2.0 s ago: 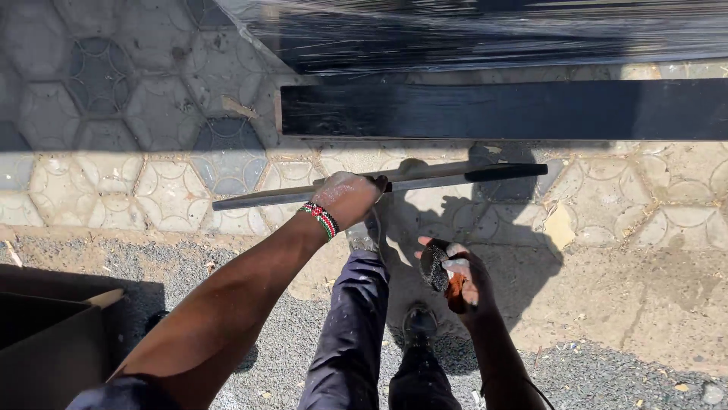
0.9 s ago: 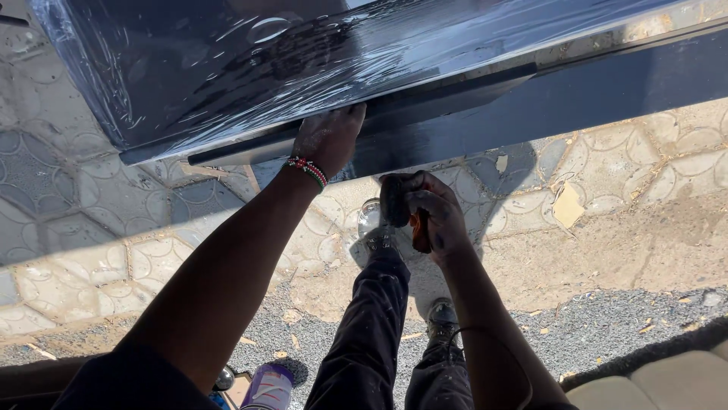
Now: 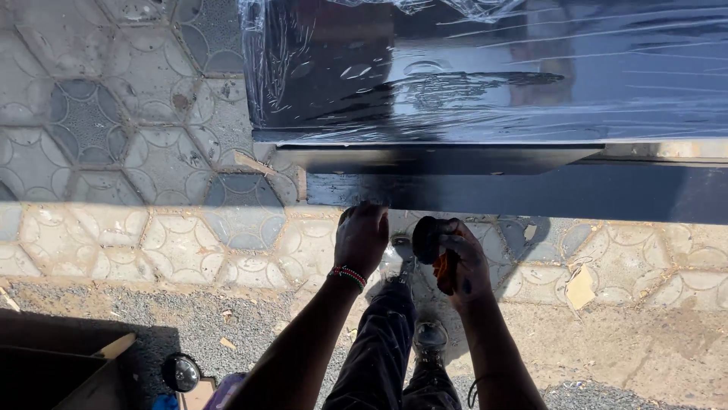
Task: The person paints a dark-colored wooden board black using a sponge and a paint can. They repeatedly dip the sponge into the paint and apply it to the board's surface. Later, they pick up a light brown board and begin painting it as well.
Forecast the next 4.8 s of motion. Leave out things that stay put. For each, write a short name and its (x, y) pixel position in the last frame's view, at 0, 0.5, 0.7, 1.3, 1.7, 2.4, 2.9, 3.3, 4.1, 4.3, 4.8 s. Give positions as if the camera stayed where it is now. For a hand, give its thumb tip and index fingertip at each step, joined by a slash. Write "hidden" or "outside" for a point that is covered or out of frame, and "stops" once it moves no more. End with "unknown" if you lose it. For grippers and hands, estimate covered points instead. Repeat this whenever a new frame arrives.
orange sponge with black paint-soaked tip: (436, 252) (376, 345) outside outside outside outside outside outside outside outside outside
left hand: (386, 216)/(387, 213) (307, 358)/(317, 374) outside outside outside outside outside outside outside outside outside
right hand: (438, 236)/(440, 232) (394, 332)/(387, 320) (325, 405)/(315, 392) outside outside outside outside outside outside outside outside

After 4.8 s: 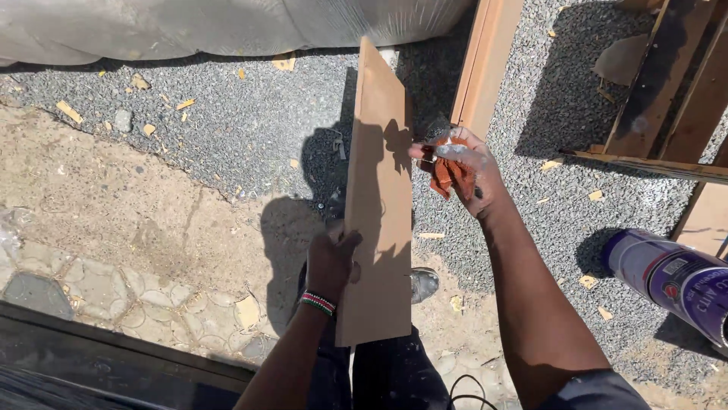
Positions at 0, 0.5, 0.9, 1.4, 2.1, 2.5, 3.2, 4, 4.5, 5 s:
orange sponge with black paint-soaked tip: (446, 163) (488, 309) (544, 379) outside outside outside outside (703, 295) (695, 305) (708, 310)
light brown board with two round hinge holes: (379, 199) (421, 269) (487, 321) (596, 368) outside outside outside stops
left hand: (365, 235)/(360, 250) (401, 285)/(394, 296) (432, 332)/(449, 320) (545, 351)/(529, 365) outside outside outside outside outside outside
right hand: (437, 149)/(440, 139) (490, 320)/(489, 311) (541, 384)/(536, 389) outside outside outside outside (709, 298)/(702, 295) (707, 304)/(700, 306) (722, 305)/(708, 298)

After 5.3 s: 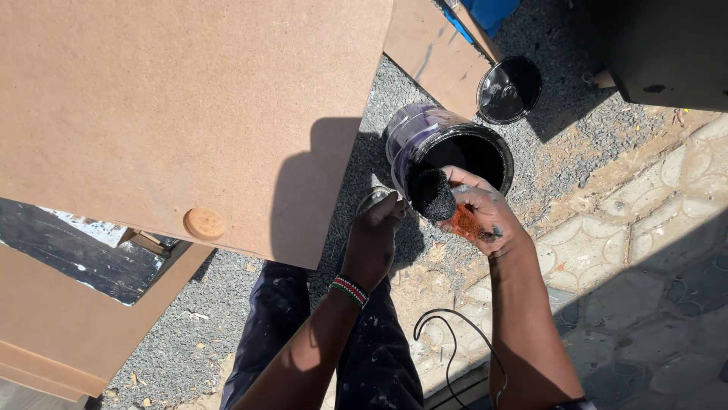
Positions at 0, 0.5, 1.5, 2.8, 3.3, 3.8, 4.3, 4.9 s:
orange sponge with black paint-soaked tip: (444, 205) (418, 214) (378, 204) (379, 204) (374, 232) (359, 241) outside outside
light brown board with two round hinge holes: (165, 108) (165, 108) (82, 8) outside outside outside outside outside
left hand: (398, 217)/(398, 197) (406, 272)/(412, 245) outside outside outside outside outside outside
right hand: (448, 199)/(441, 175) (432, 209)/(415, 164) (386, 202)/(387, 169) (365, 184)/(360, 173) (367, 213)/(365, 209) (354, 225)/(362, 215) outside outside

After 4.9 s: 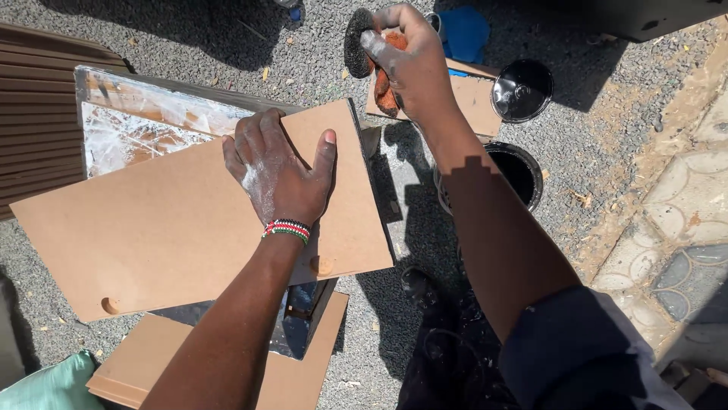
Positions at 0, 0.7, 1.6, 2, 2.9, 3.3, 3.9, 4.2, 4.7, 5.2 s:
orange sponge with black paint-soaked tip: (372, 57) (414, 240) (375, 115) (418, 271) (432, 257) (359, 74) (442, 277) (385, 119) (411, 226) (420, 245)
light brown board with two round hinge holes: (208, 214) (242, 191) (211, 201) (200, 214) (196, 223) (206, 217) (235, 197) (243, 194) (230, 193) (206, 197)
left hand: (329, 132)/(280, 115) (326, 124)/(285, 111) (321, 126)/(284, 116) (313, 125)/(281, 114) (317, 133)/(277, 115) stops
right hand: (369, 33)/(373, 23) (411, 235)/(391, 232) (366, 102)/(371, 101) (416, 270)/(424, 268) (448, 267)/(437, 260) (357, 61)/(368, 55) (429, 276)/(426, 265) (390, 111)/(380, 95) (403, 221)/(387, 212) (412, 239)/(403, 232)

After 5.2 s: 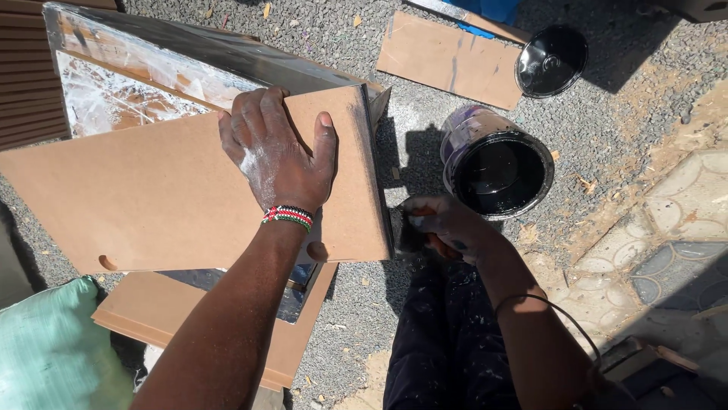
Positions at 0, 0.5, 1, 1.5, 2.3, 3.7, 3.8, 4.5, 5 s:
orange sponge with black paint-soaked tip: (416, 230) (414, 251) (420, 251) (409, 103) (421, 199) (440, 190) (433, 191) (496, 217) (505, 189)
light brown board with two round hinge holes: (196, 182) (196, 186) (190, 188) (182, 196) (179, 200) (206, 183) (207, 185) (234, 182) (285, 224)
left hand: (323, 119)/(286, 96) (324, 117)/(289, 95) (320, 118)/(282, 95) (321, 112)/(285, 90) (324, 110)/(283, 85) (371, 107)/(363, 150) (371, 101)/(361, 147) (406, 256)/(385, 261) (497, 262)/(491, 263)
right hand: (409, 224)/(401, 215) (419, 253)/(397, 232) (419, 246)/(412, 230) (410, 99)/(419, 86) (406, 185)/(413, 160) (440, 204)/(430, 162) (433, 207)/(421, 176) (502, 208)/(494, 194) (498, 191)/(507, 178)

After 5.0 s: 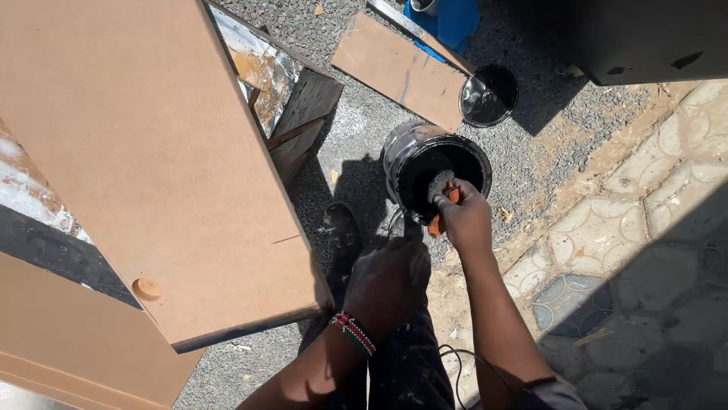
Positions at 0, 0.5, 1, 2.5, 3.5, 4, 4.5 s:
orange sponge with black paint-soaked tip: (441, 196) (431, 179) (427, 201) (432, 236) (446, 244) (447, 210) (282, 184)
light brown board with two round hinge holes: (154, 154) (154, 154) (154, 154) (154, 154) (154, 154) (154, 154) (154, 110)
left hand: (434, 259)/(425, 262) (399, 226)/(393, 208) (398, 224)/(393, 196) (392, 229)/(393, 203) (391, 234)/(393, 210) (386, 292)/(406, 269) (77, 158)/(53, 171)
right hand: (435, 196)/(443, 186) (439, 176)/(444, 176) (422, 204)/(420, 191) (436, 234)/(437, 236) (440, 233)/(441, 237) (457, 203)/(439, 181) (292, 175)/(287, 157)

